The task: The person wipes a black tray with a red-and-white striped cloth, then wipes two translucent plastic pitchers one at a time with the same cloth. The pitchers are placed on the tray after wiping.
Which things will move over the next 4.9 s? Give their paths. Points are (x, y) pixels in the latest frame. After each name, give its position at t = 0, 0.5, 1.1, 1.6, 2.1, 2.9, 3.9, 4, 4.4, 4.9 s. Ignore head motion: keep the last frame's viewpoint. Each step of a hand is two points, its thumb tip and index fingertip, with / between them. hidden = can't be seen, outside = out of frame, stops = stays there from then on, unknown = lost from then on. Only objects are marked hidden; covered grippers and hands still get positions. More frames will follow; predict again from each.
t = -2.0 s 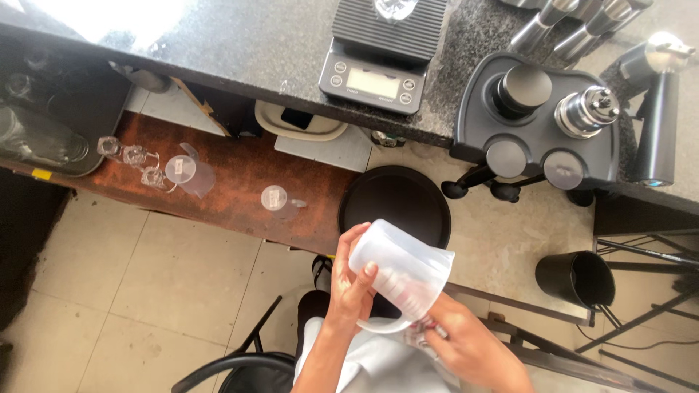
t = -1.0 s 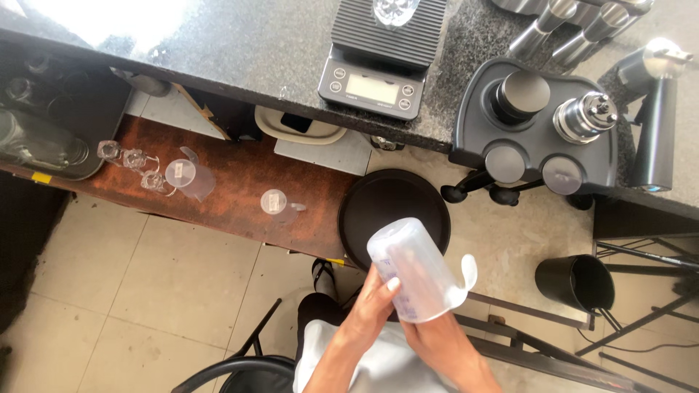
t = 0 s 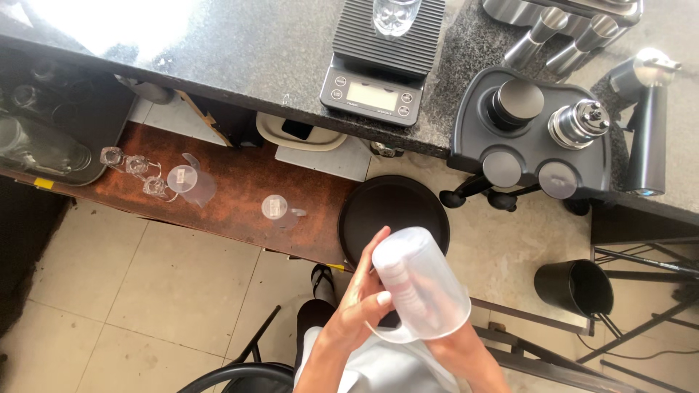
large translucent plastic pitcher: (421, 284) (425, 286) (435, 283) (421, 296) (413, 296) (409, 299) (394, 295) (395, 294) (396, 295) (405, 291)
red-and-white striped cloth: (404, 286) (414, 285) (428, 289) (418, 296) (399, 297) (409, 305) (391, 303) (391, 302) (389, 297) (400, 297)
left hand: (385, 300)/(388, 231) (398, 302)/(388, 237) (396, 298)/(382, 235) (400, 312)/(389, 236) (385, 305)/(378, 242) (385, 318)/(379, 246) (371, 285)/(377, 260) (375, 286)/(377, 260) (381, 291)/(380, 263) (378, 298)/(366, 254)
right hand: (410, 316)/(404, 280) (412, 305)/(405, 280) (422, 299)/(421, 269) (436, 310)/(417, 283) (399, 328)/(400, 286) (416, 356)/(421, 295) (406, 340)/(390, 298) (405, 332)/(387, 301) (393, 320)/(384, 300) (409, 319)/(402, 281)

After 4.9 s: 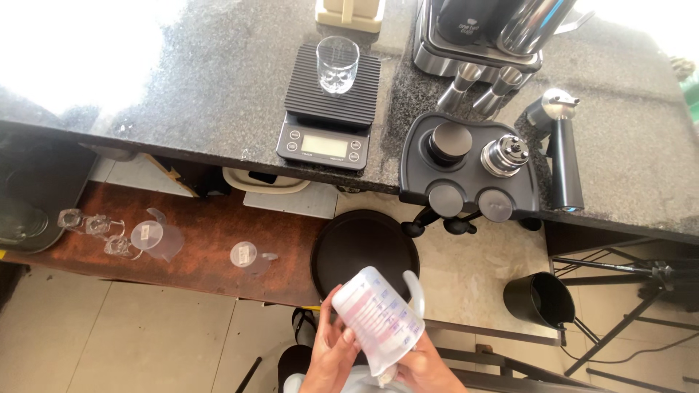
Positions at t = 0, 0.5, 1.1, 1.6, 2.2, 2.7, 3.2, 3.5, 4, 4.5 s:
large translucent plastic pitcher: (378, 319) (366, 331) (369, 314) (366, 307) (372, 309) (373, 307) (371, 304) (369, 303) (374, 303) (375, 307)
red-and-white striped cloth: (374, 325) (363, 331) (372, 322) (364, 309) (368, 310) (368, 309) (366, 305) (365, 305) (371, 305) (372, 307)
left hand: (351, 328)/(339, 287) (349, 337)/(345, 287) (348, 316)/(351, 287) (338, 304)/(343, 283) (346, 303)/(350, 281) (347, 301)/(348, 280) (348, 297)/(345, 277) (345, 297)/(343, 276) (362, 293)/(348, 269) (368, 301)/(345, 273)
right hand: (384, 346)/(375, 310) (374, 358)/(366, 320) (380, 353)/(372, 329) (382, 343)/(373, 315) (364, 325)/(360, 296) (368, 330)/(361, 304) (369, 328)/(359, 312) (375, 330)/(363, 318) (382, 335)/(366, 309) (374, 330)/(363, 307)

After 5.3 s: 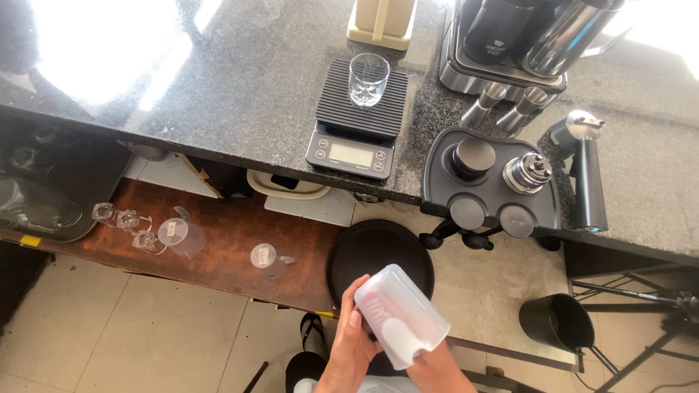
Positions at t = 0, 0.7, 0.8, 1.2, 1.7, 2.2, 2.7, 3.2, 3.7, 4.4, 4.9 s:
large translucent plastic pitcher: (400, 314) (403, 326) (400, 336) (394, 342) (397, 331) (379, 327) (378, 332) (372, 315) (371, 316) (384, 321) (385, 324)
red-and-white striped cloth: (386, 313) (397, 325) (395, 338) (391, 340) (391, 333) (376, 332) (378, 348) (383, 355) (382, 347) (388, 330) (388, 330)
left hand: (362, 312)/(364, 280) (368, 338)/(358, 281) (358, 336)/(366, 288) (359, 343)/(367, 296) (374, 346)/(362, 299) (361, 333)/(349, 294) (370, 337)/(349, 301) (367, 322)/(345, 287) (362, 322)/(342, 286) (371, 342)/(348, 283) (365, 346)/(352, 280)
right hand: (393, 336)/(391, 305) (408, 339)/(397, 302) (397, 344)/(394, 305) (386, 351)/(385, 313) (381, 345)/(383, 306) (388, 363)/(389, 325) (376, 368)/(364, 341) (392, 373)/(370, 343) (390, 365)/(370, 348) (405, 348)/(396, 323) (419, 360)/(394, 327)

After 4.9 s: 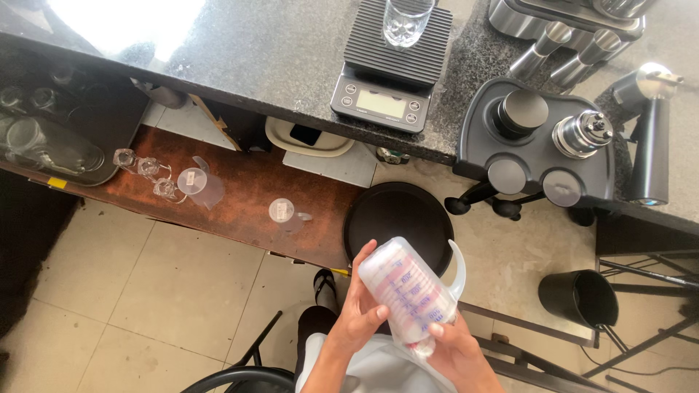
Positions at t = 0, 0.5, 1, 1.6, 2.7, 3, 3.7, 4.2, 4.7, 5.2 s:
large translucent plastic pitcher: (407, 289) (410, 284) (389, 270) (397, 276) (406, 290) (384, 269) (385, 265) (385, 264) (383, 262) (373, 259)
red-and-white striped cloth: (407, 295) (408, 290) (406, 307) (397, 291) (403, 293) (407, 306) (402, 301) (400, 299) (404, 307) (406, 315)
left hand: (386, 309)/(374, 242) (397, 285)/(379, 240) (369, 275)/(358, 232) (347, 274)/(357, 233) (385, 290)/(381, 242) (359, 278)/(359, 231) (370, 269)/(356, 233) (379, 271)/(358, 232) (379, 272)/(356, 232) (370, 272)/(348, 232)
right hand: (438, 327)/(413, 292) (425, 318)/(413, 290) (415, 329)/(406, 296) (404, 325)/(397, 308) (426, 307)/(406, 287) (424, 328)/(413, 295) (410, 322)/(401, 297) (406, 324)/(398, 299) (412, 327)/(402, 298) (418, 332)/(404, 305)

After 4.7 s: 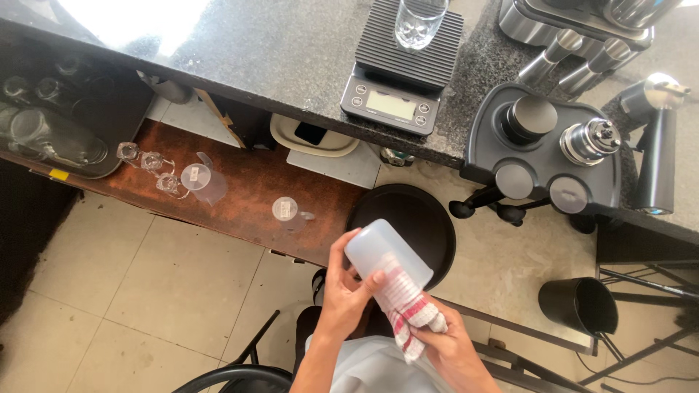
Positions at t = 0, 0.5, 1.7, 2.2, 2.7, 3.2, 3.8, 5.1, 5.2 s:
large translucent plastic pitcher: (387, 264) (377, 261) (383, 278) (398, 288) (375, 282) (390, 294) (399, 291) (402, 271) (407, 270)
red-and-white striped cloth: (405, 310) (408, 318) (409, 311) (404, 298) (455, 307) (412, 272) (429, 283) (434, 287) (438, 290)
left hand: (383, 274)/(359, 233) (373, 274)/(352, 233) (365, 292)/(354, 243) (384, 291)/(368, 252) (356, 281)/(339, 234) (380, 287)/(378, 240) (380, 279)/(375, 231) (391, 271)/(377, 233) (379, 272)/(369, 239)
right hand: (413, 330)/(403, 301) (420, 335)/(406, 308) (433, 326)/(410, 297) (426, 311)/(408, 289) (454, 330)/(453, 290) (402, 317)/(407, 268) (420, 311)/(421, 268) (408, 309)/(429, 255) (416, 305)/(438, 255)

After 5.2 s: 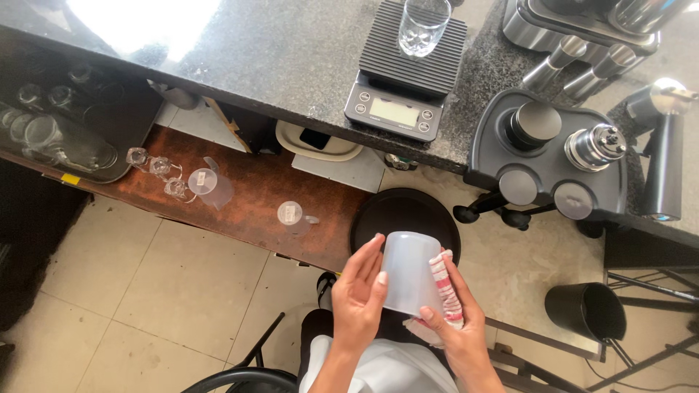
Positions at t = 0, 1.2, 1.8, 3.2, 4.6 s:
large translucent plastic pitcher: (413, 274) (404, 271) (406, 290) (410, 301) (421, 321)
red-and-white striped cloth: (444, 294) (423, 297) (445, 281) (433, 295) (439, 283)
left hand: (385, 276)/(375, 242) (387, 280)/(375, 246) (394, 287)/(398, 251) (386, 274)/(396, 262) (413, 355)/(409, 284)
right hand: (422, 309)/(444, 259) (409, 321)/(403, 293) (431, 310)/(418, 286) (425, 341)/(418, 318) (447, 283)/(421, 270)

